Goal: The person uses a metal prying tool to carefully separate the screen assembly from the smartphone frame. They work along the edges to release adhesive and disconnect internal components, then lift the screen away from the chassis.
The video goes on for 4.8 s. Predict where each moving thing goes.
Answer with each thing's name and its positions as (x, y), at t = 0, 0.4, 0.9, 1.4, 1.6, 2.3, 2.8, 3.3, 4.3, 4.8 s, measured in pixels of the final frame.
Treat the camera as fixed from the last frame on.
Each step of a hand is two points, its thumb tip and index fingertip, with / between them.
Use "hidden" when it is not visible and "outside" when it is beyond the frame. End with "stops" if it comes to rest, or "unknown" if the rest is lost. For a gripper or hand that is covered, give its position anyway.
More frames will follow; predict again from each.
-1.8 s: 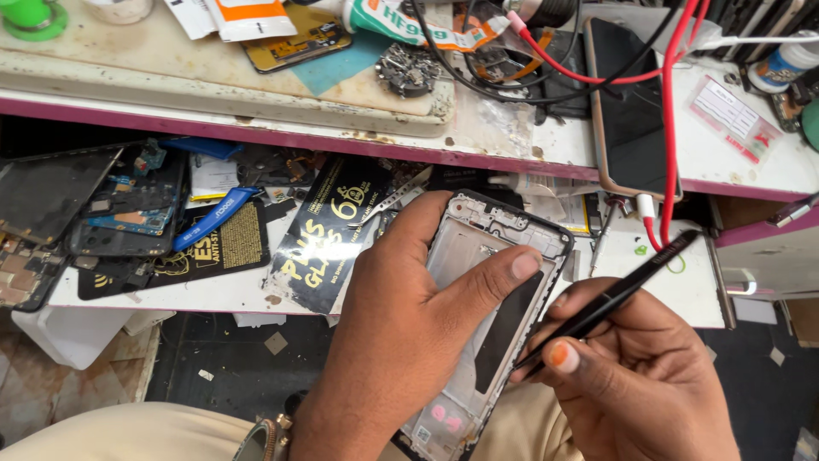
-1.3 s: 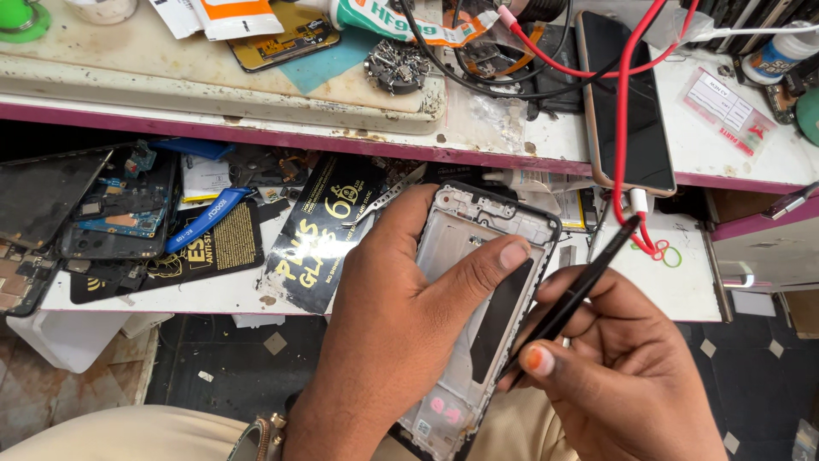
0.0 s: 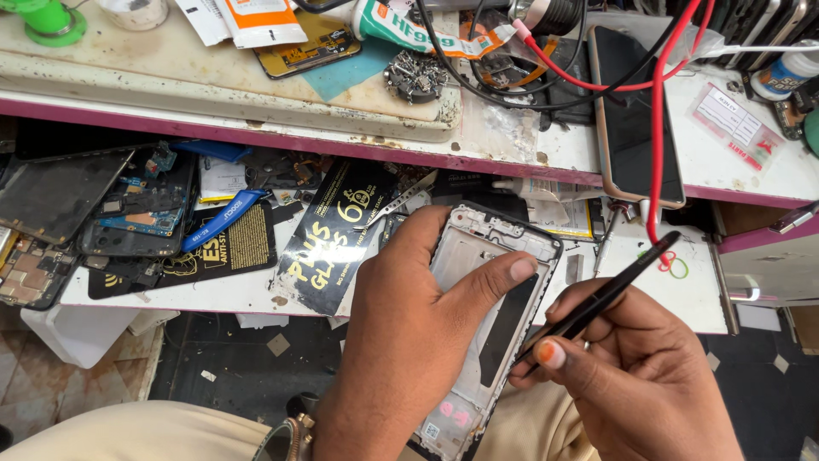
smartphone frame with silver interior: (475, 336) (474, 337) (466, 331) (473, 340) (471, 336) (462, 314) (463, 308) (446, 295) (439, 301) (431, 299)
black tweezers: (599, 301) (595, 303) (629, 308) (600, 317) (598, 308) (624, 303) (670, 313) (576, 367) (574, 373) (571, 373)
left hand: (533, 259)/(487, 233) (532, 266)/(486, 249) (513, 244)/(478, 235) (532, 275)/(493, 260) (529, 265)/(485, 255) (496, 222)/(463, 220) (504, 220)/(461, 213) (472, 200)/(439, 194) (465, 198)/(436, 199) (454, 193)/(432, 195)
right hand: (554, 347)/(550, 314) (548, 349)/(537, 328) (566, 349)/(559, 324) (555, 363)/(542, 348) (551, 352)/(537, 335) (557, 338)/(554, 313) (604, 333)/(614, 314) (510, 339)/(518, 319) (510, 338)/(518, 333) (515, 341)/(522, 336)

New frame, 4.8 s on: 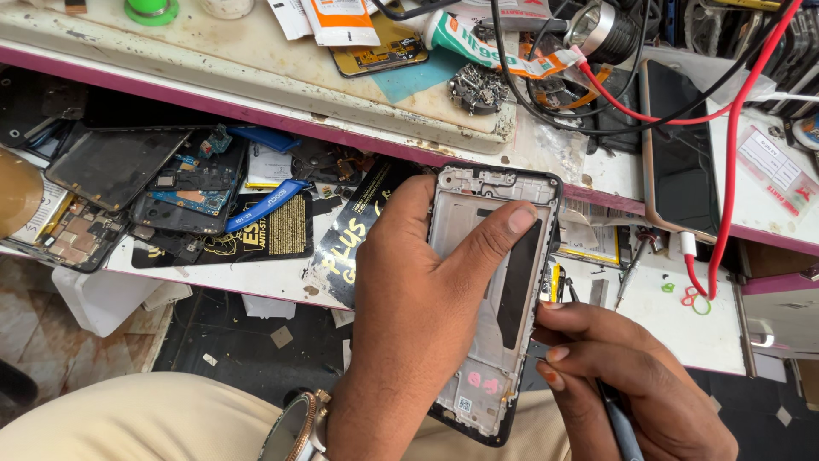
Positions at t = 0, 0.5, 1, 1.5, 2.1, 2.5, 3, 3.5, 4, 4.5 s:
smartphone frame with silver interior: (484, 305) (482, 306) (482, 306) (463, 286) (464, 286) (464, 287) (463, 281) (475, 252) (508, 241) (483, 233)
black tweezers: (608, 394) (609, 398) (611, 398) (625, 382) (639, 393) (634, 397) (620, 388) (652, 364) (721, 365) (717, 398)
left hand: (523, 207)/(492, 206) (523, 207)/(492, 202) (522, 203)/(499, 205) (443, 170)/(471, 179) (446, 166)/(469, 177) (448, 169)/(474, 175) (444, 169)/(468, 178) (444, 173)/(460, 146) (547, 281)/(537, 210) (530, 272)/(503, 188)
right hand: (552, 358)/(560, 353) (555, 365)/(563, 361) (564, 362)/(574, 358) (602, 365)/(598, 382) (622, 391)/(644, 373) (608, 383)/(633, 359) (583, 361)/(616, 351) (584, 357)/(622, 333) (697, 368)/outside (688, 418)/(711, 352)

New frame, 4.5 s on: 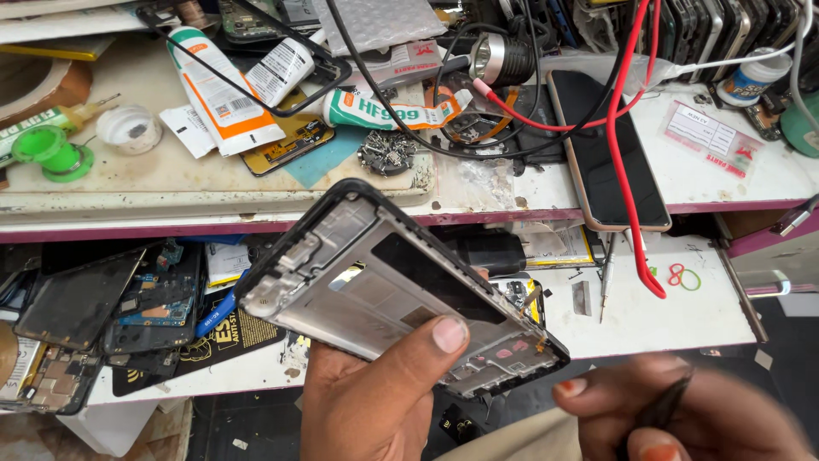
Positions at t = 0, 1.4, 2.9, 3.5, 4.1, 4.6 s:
smartphone frame with silver interior: (399, 297) (346, 280) (401, 300) (436, 335) (442, 334) (456, 363)
black tweezers: (663, 407) hidden (638, 299) stops
small flat metal prying blade: (581, 297) (581, 297) (629, 379) (594, 387) (594, 383) (574, 369)
left hand: (445, 329)/(415, 244) (395, 300)/(340, 221) (450, 323)/(427, 265) (504, 371)/(483, 295) (508, 372)/(487, 301) (572, 392)/(556, 363)
right hand: (652, 428)/(663, 351) (597, 332)/(598, 301) (629, 380)/(647, 338) (587, 400)/(630, 398) (583, 391)/(637, 394) (556, 390)/(599, 404)

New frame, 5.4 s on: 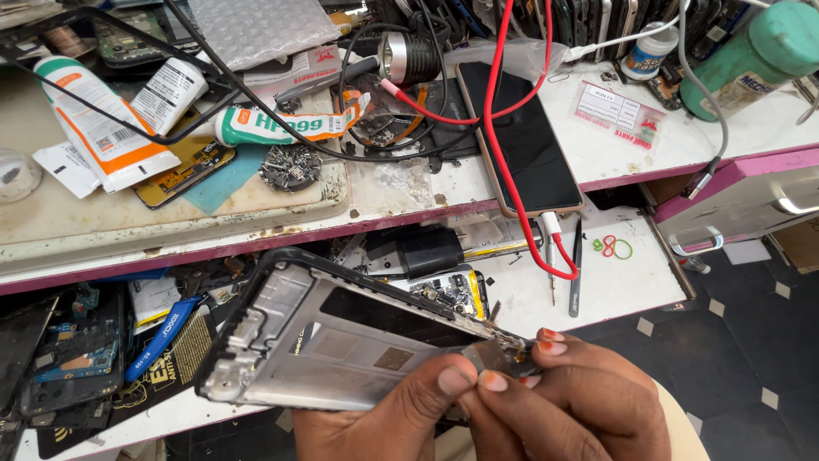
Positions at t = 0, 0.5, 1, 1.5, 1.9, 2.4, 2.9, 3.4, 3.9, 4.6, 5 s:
smartphone frame with silver interior: (365, 343) (352, 334) (353, 338) (354, 340) (350, 340) (349, 341) (384, 391) (397, 403) (378, 388) (395, 385) (371, 326)
small flat metal prying blade: (484, 357) (468, 357) (465, 352) (466, 351) (467, 349) (473, 350) (511, 352) (513, 350) (494, 348) (493, 343) (553, 313)
left hand: (459, 365)/(413, 319) (444, 360)/(397, 308) (444, 353)/(395, 310) (444, 351)/(393, 308) (445, 351)/(402, 312) (443, 348)/(393, 311) (469, 369)/(447, 333) (476, 368)/(452, 343) (459, 359)/(429, 327) (467, 364)/(439, 328) (454, 335)/(409, 285)
right hand: (460, 382)/(499, 385) (444, 392)/(481, 381) (439, 387)/(475, 376) (438, 388)/(480, 372) (442, 392)/(481, 371) (474, 393)/(498, 369) (524, 354)/(537, 349) (514, 344)/(538, 355) (502, 353)/(516, 355) (494, 354)/(511, 350) (553, 328)/(576, 303)

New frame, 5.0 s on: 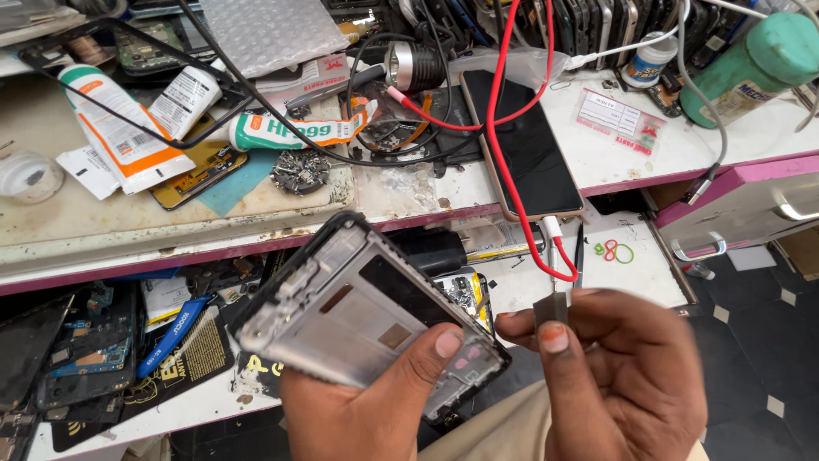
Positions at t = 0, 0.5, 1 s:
small flat metal prying blade: (550, 312) (503, 327) (491, 331)
left hand: (454, 333)/(411, 284) (435, 328)/(389, 278) (440, 328)/(401, 289)
right hand: (551, 327)/(572, 302) (517, 338)/(531, 324) (504, 346)/(522, 329)

